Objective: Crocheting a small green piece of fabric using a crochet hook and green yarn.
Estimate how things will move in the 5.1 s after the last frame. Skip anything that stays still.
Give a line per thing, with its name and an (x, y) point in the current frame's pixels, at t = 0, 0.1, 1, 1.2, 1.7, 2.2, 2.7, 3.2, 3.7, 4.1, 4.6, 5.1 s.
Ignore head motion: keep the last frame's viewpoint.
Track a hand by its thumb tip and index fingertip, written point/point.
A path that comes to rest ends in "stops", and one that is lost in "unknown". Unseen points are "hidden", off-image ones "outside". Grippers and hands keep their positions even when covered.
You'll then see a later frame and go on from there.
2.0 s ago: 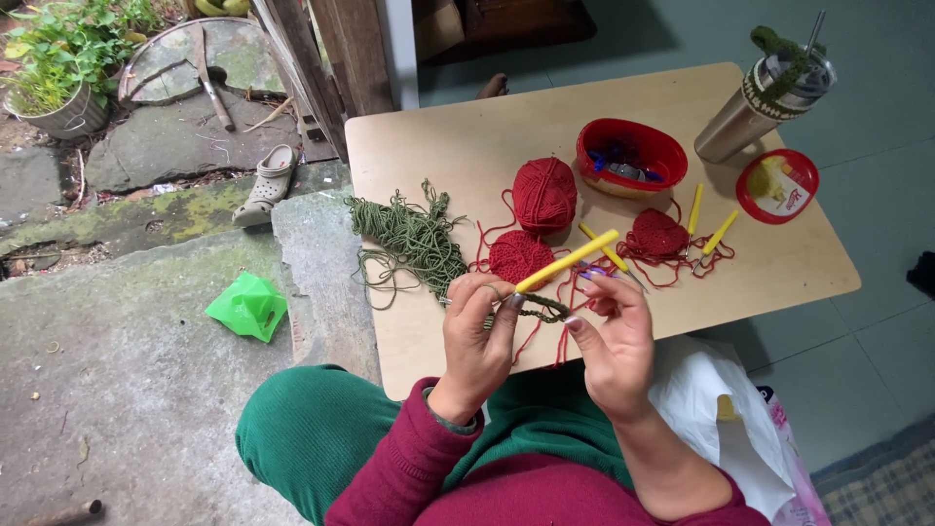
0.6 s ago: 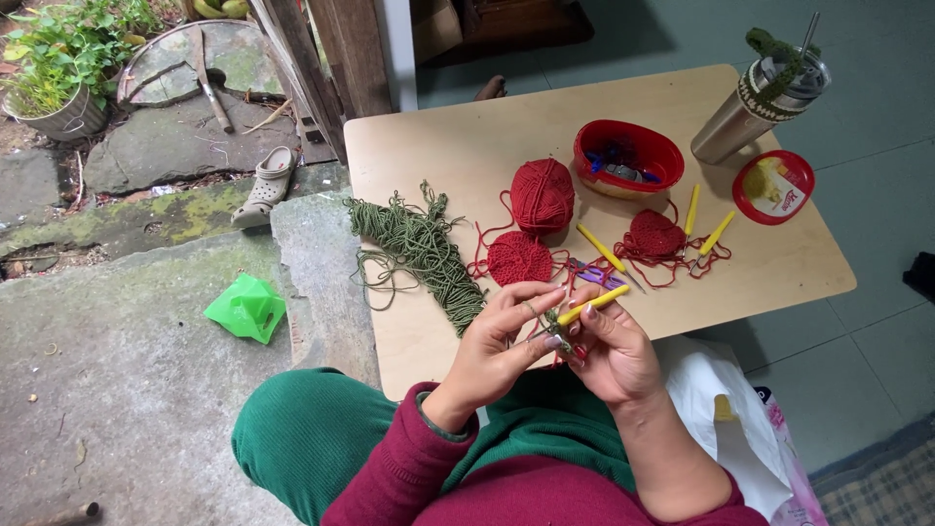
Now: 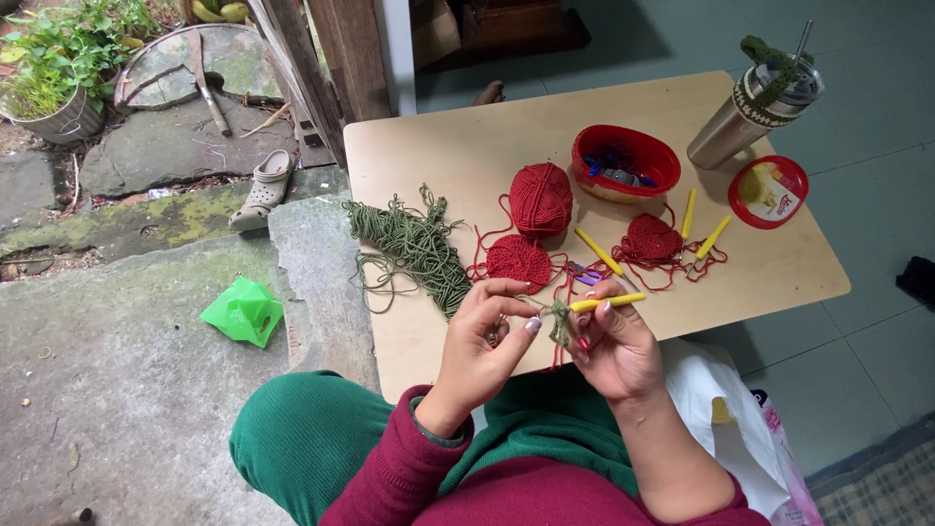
yellow-handled crochet hook: (596, 304) (597, 302) (583, 324) (577, 320) (584, 320) (593, 310) (593, 308) (578, 319) (629, 309) (639, 326) (612, 356) (618, 361)
small green crocheted piece: (561, 324) (559, 316) (545, 346) (547, 354) (544, 361) (548, 371) (547, 360) (539, 348) (542, 364) (532, 353) (519, 325) (530, 327)
left hand: (534, 323)/(537, 310) (530, 319)/(524, 312) (524, 329)/(553, 286) (543, 343)/(551, 310) (560, 359)/(563, 346) (555, 365)/(563, 363) (553, 358)/(559, 352) (551, 347)/(558, 341) (556, 364)/(561, 361) (550, 359)/(555, 351) (536, 328)/(537, 312) (545, 337)/(547, 314)
right hand: (601, 306)/(595, 299) (602, 306)/(599, 296) (589, 333)/(583, 320) (579, 327)/(576, 315) (587, 321)/(576, 312) (600, 297)/(587, 302) (599, 295)/(583, 306) (587, 308)/(576, 317) (628, 301)/(623, 302) (628, 325)/(624, 322) (587, 359)/(582, 349) (573, 344)/(579, 333)

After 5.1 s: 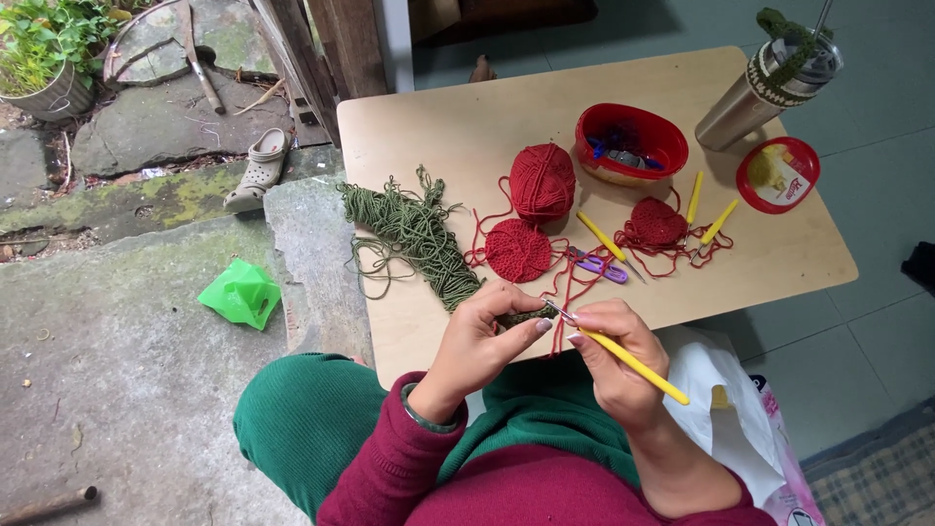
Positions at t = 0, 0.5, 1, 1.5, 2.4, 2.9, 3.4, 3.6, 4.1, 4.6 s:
yellow-handled crochet hook: (618, 352) (613, 332) (621, 350) (622, 338) (637, 315) (631, 318) (614, 320) (615, 318) (632, 325) (611, 343)
small green crocheted piece: (529, 316) (537, 321) (545, 320) (537, 308) (551, 306) (540, 303) (540, 344) (545, 352) (543, 350) (539, 342)
left hand: (544, 326)/(546, 302) (520, 323)/(535, 302) (529, 325)/(539, 299) (516, 310)/(528, 289) (535, 313)/(532, 294) (525, 301)/(520, 294) (543, 341)/(541, 321) (539, 343)/(531, 327) (515, 319)/(554, 305) (573, 363)/(560, 295)
right hand: (572, 333)/(578, 323) (588, 320)/(590, 308) (588, 334)/(590, 333) (587, 322)/(591, 323) (610, 307)/(615, 304) (598, 309)/(601, 307) (594, 323)/(596, 320) (601, 327)/(599, 325) (612, 331)/(613, 325) (571, 340)/(570, 337)

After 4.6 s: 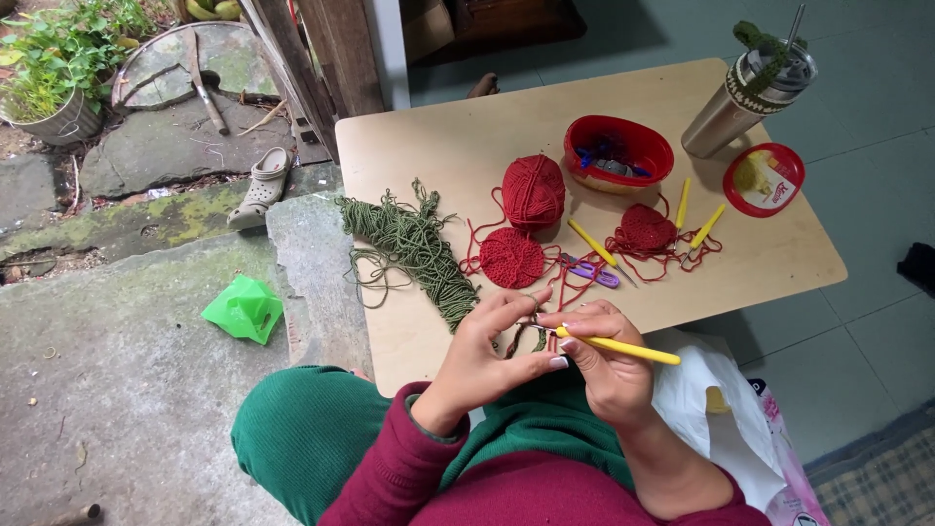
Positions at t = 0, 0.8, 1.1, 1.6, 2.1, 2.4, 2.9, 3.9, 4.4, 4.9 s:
yellow-handled crochet hook: (600, 342) (602, 346) (598, 349) (588, 365) (603, 354) (618, 365) (623, 355) (602, 340) (590, 365) (593, 351)
small green crocheted piece: (532, 343) (532, 357) (524, 348) (527, 346) (542, 357) (523, 361) (515, 365) (529, 341) (519, 345) (529, 324)
left hand: (564, 363)/(550, 298) (549, 347)/(552, 296) (549, 349)/(543, 291) (540, 335)/(538, 278) (546, 340)/(548, 286) (529, 341)/(539, 295) (521, 352)/(535, 349) (550, 348)/(548, 294) (545, 351)/(536, 289) (548, 327)/(543, 295)
right hand: (561, 340)/(561, 338) (567, 341)/(571, 336) (563, 351)/(576, 344) (561, 350)/(572, 350) (579, 354)/(592, 350) (588, 364)/(602, 361) (597, 358)/(606, 352) (577, 342)/(584, 338) (556, 355)/(549, 348) (565, 333)/(556, 328)

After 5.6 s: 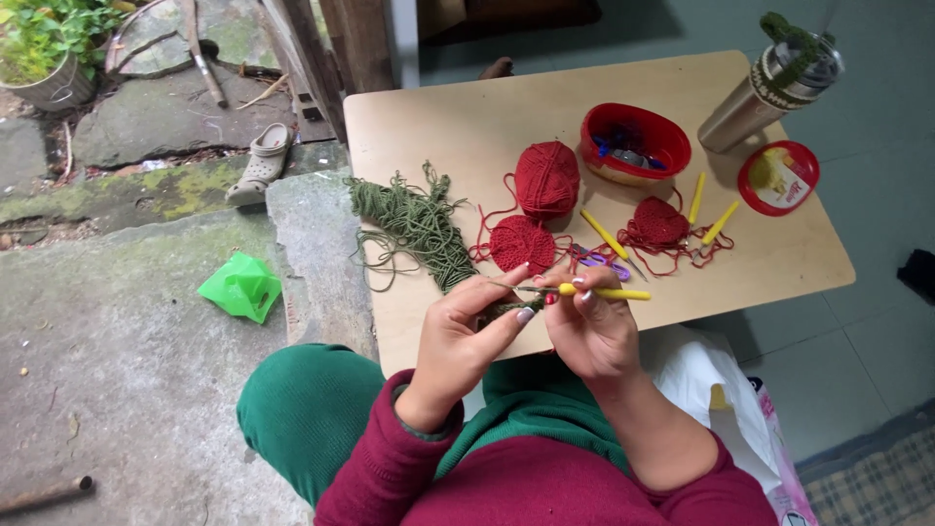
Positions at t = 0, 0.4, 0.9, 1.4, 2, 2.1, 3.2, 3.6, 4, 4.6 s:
yellow-handled crochet hook: (584, 292) (518, 246) (497, 229) (496, 234) (500, 236) (501, 236) (511, 242) (507, 245) (510, 248) (536, 265)
small green crocheted piece: (514, 307) (451, 254) (431, 246) (430, 249) (436, 250) (436, 251) (442, 259) (437, 264) (438, 267) (449, 296)
left hand: (534, 317)/(527, 287) (455, 271)/(447, 240) (434, 255)/(427, 227) (431, 261)/(426, 234) (439, 263)/(432, 232) (439, 262)/(432, 231) (446, 267)/(442, 238) (449, 270)/(439, 229) (457, 275)/(443, 230) (470, 307)/(479, 272)
right hand: (584, 298)/(582, 287) (509, 246)/(504, 238) (490, 228)/(486, 220) (488, 231)/(485, 225) (496, 234)/(491, 226) (497, 234)/(493, 226) (502, 240)/(500, 233) (502, 245)/(498, 238) (500, 249)/(498, 241) (528, 272)/(516, 254)

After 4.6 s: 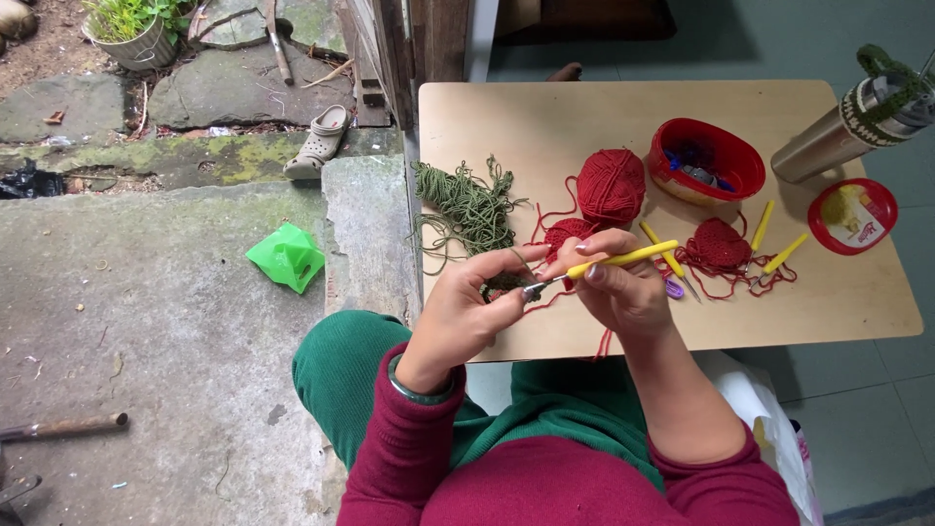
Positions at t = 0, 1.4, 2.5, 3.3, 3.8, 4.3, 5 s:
yellow-handled crochet hook: (602, 266) (600, 329) (650, 345) (659, 310) (672, 355) (664, 315) (661, 316)
small green crocheted piece: (510, 285) (539, 285) (569, 291) (570, 312) (581, 330) (581, 309) (581, 317)
left hand: (529, 298)/(543, 265) (556, 290)/(559, 244) (565, 298)/(589, 281) (600, 333)/(609, 300) (608, 351)/(606, 326) (590, 338)/(592, 309) (598, 327)/(595, 308)
right hand: (592, 272)/(584, 252) (567, 313)/(561, 307) (616, 338)/(601, 335) (659, 310)/(644, 311) (643, 365)/(631, 351) (662, 320)/(638, 317) (655, 322)/(635, 316)

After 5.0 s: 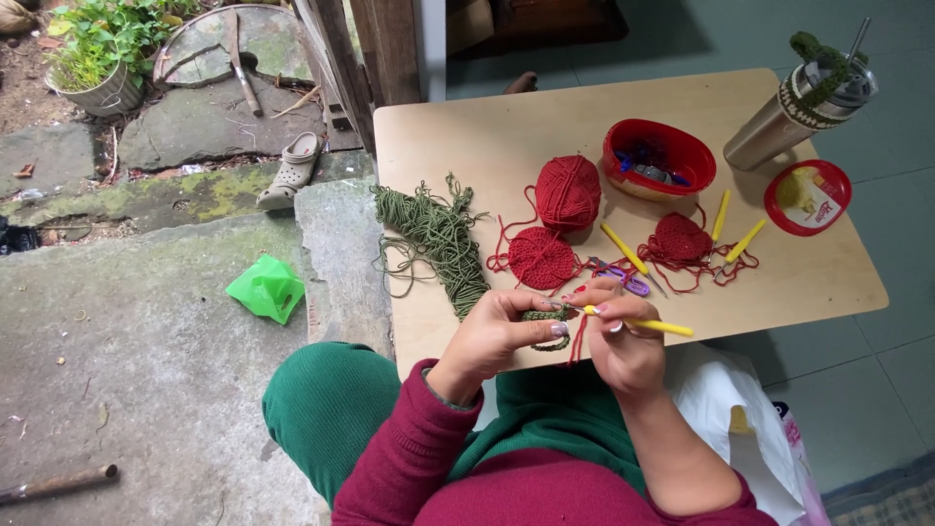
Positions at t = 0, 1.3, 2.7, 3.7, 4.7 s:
yellow-handled crochet hook: (621, 317) (615, 323) (616, 337) (617, 316) (625, 313)
left hand: (565, 333)/(561, 314) (559, 345)/(564, 295) (563, 352)/(572, 298) (566, 333)/(562, 311) (557, 333)/(559, 318)
right hand: (616, 324)/(597, 319) (606, 329)/(589, 323) (610, 349)/(588, 337) (618, 319)/(597, 313) (619, 317)/(606, 304)

